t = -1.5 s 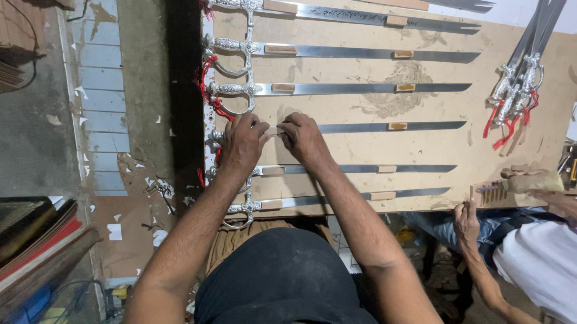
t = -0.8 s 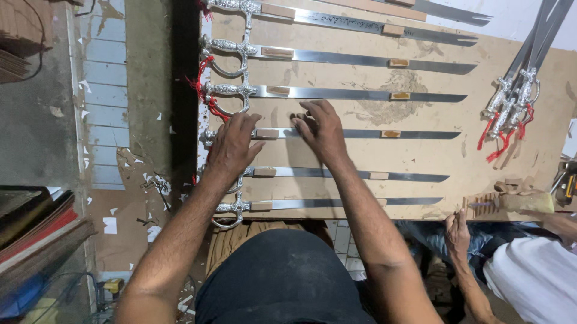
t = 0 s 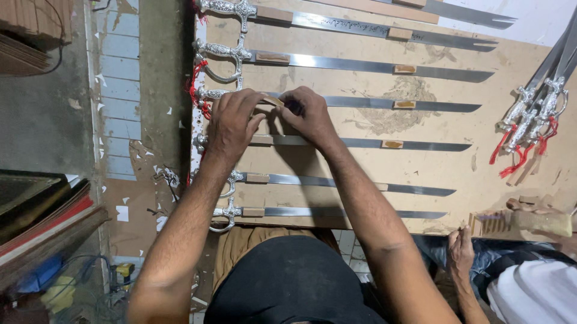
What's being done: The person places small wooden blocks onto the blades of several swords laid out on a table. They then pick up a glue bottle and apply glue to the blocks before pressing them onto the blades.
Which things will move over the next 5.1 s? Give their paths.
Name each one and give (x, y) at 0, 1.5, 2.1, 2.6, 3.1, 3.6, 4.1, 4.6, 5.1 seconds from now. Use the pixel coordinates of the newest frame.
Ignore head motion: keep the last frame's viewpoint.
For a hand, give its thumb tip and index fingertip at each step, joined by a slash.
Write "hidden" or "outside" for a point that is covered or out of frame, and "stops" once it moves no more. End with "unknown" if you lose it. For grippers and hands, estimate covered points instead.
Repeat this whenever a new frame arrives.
long wooden block: (272, 59) (272, 59) (272, 59) (272, 59) (273, 62) (269, 79) (270, 85) (268, 61) (268, 60)
left hand: (263, 119)/(260, 93) (264, 114)/(262, 97) (263, 111)/(261, 99) (260, 110)/(259, 95) (261, 117)/(252, 73) (257, 85)/(259, 67) (266, 93)/(263, 81) (262, 78)/(258, 49) (259, 72)/(258, 57)
right hand: (280, 110)/(284, 101) (275, 111)/(280, 99) (275, 111)/(279, 101) (275, 114)/(280, 84) (286, 74)/(291, 56) (283, 91)/(286, 90) (285, 96)/(280, 79) (283, 74)/(284, 63) (282, 69)/(281, 60)

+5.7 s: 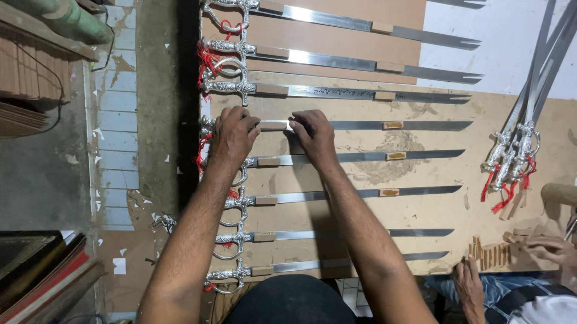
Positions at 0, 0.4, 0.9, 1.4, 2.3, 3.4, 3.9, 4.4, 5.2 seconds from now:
left hand: (259, 133)/(257, 122) (260, 131)/(257, 121) (264, 126)/(263, 116) (265, 159)/(264, 141) (370, 287)/(369, 272) (371, 272)/(372, 264) (380, 257)/(371, 241) (384, 203)/(389, 187) (386, 200)/(379, 184)
right hand: (291, 123)/(294, 114) (286, 123)/(292, 114) (292, 118)/(302, 103) (338, 258)/(343, 253) (405, 284)/(412, 271) (394, 273)/(397, 267) (412, 237)/(419, 226) (400, 201)/(407, 187) (400, 200)/(405, 191)

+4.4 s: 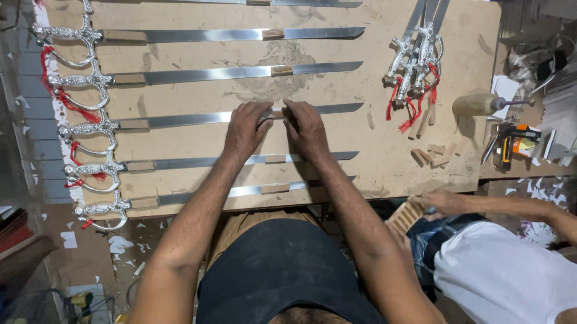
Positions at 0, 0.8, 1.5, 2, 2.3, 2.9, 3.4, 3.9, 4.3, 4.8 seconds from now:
left hand: (271, 123)/(270, 103) (272, 120)/(264, 103) (275, 122)/(272, 110) (274, 121)/(271, 111) (274, 120)/(271, 111) (273, 119)/(270, 111) (270, 112)/(268, 103) (267, 109)/(267, 98) (272, 121)/(269, 109) (272, 121)/(269, 110)
right hand: (286, 120)/(286, 100) (290, 121)/(292, 109) (284, 119)/(287, 108) (287, 111)/(289, 108) (287, 112)/(288, 109) (287, 111)/(289, 109) (286, 112)/(288, 109) (303, 108)/(305, 98) (285, 121)/(287, 107) (286, 119)/(288, 108)

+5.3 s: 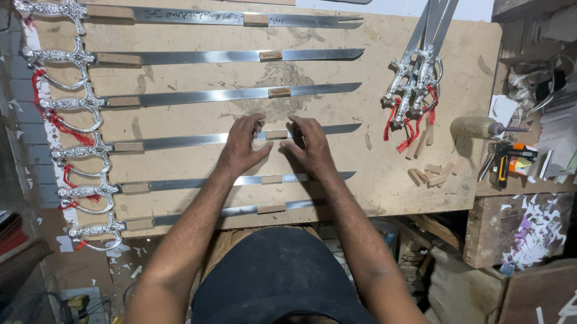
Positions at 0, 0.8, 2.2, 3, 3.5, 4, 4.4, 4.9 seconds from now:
short wooden block: (279, 92) (283, 105) (279, 88) stops
short wooden block: (270, 56) (270, 56) (270, 56) (270, 56) (274, 56) (280, 75) (280, 67) (279, 57)
left hand: (271, 145)/(264, 118) (279, 107)/(271, 88) (273, 97)/(270, 86) (272, 92)/(261, 61) (268, 65)/(262, 51) (272, 79)/(270, 84) (267, 69)/(263, 74) (272, 69)/(265, 48)
right hand: (283, 144)/(291, 118) (293, 114)/(292, 98) (287, 96)/(287, 85) (303, 109)/(313, 83) (304, 117)/(311, 99) (289, 84)/(287, 66) (294, 74)/(294, 59) (285, 65)/(289, 53)

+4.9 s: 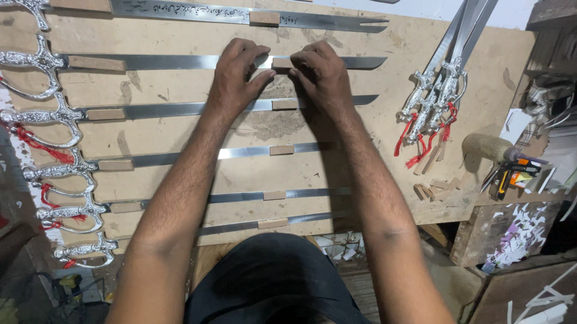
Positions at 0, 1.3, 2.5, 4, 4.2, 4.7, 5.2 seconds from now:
left hand: (274, 76)/(267, 52) (271, 70)/(266, 57) (249, 24)/(243, 7) (203, 249)/(190, 239) (203, 256)/(191, 247) (200, 260)/(191, 251) (198, 264)/(193, 254)
right hand: (290, 71)/(295, 58) (284, 60)/(287, 55) (304, 57)/(308, 47) (372, 202)/(379, 192) (376, 202)/(381, 192) (373, 203)/(380, 193) (273, 237)/(281, 224)

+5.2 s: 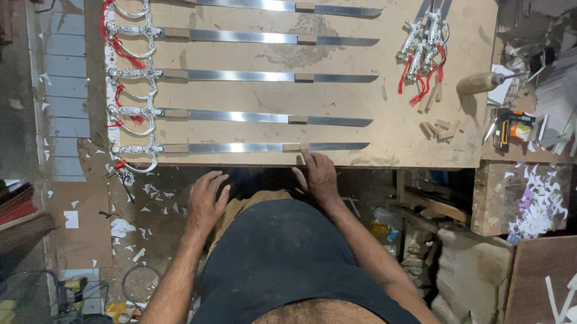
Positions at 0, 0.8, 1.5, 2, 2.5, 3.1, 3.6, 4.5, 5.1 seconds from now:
bunch of small wooden blocks: (439, 130) (439, 130) (439, 130) (439, 130) (439, 130) (437, 133) (434, 129) (424, 130) (345, 174)
left hand: (228, 188)/(225, 175) (186, 223)/(179, 209) (186, 220)/(179, 206) (209, 212)/(202, 209) (236, 197)/(233, 195) (235, 205)/(231, 221) (254, 209)/(248, 213) (300, 172)/(298, 171) (331, 141)/(347, 151)
right hand: (295, 169)/(303, 148) (284, 172)/(296, 148) (287, 173)/(299, 152) (331, 186)/(340, 186) (383, 159)/(387, 159) (409, 130)/(438, 116) (412, 126)/(434, 117) (413, 125)/(426, 129) (344, 199)/(352, 148)

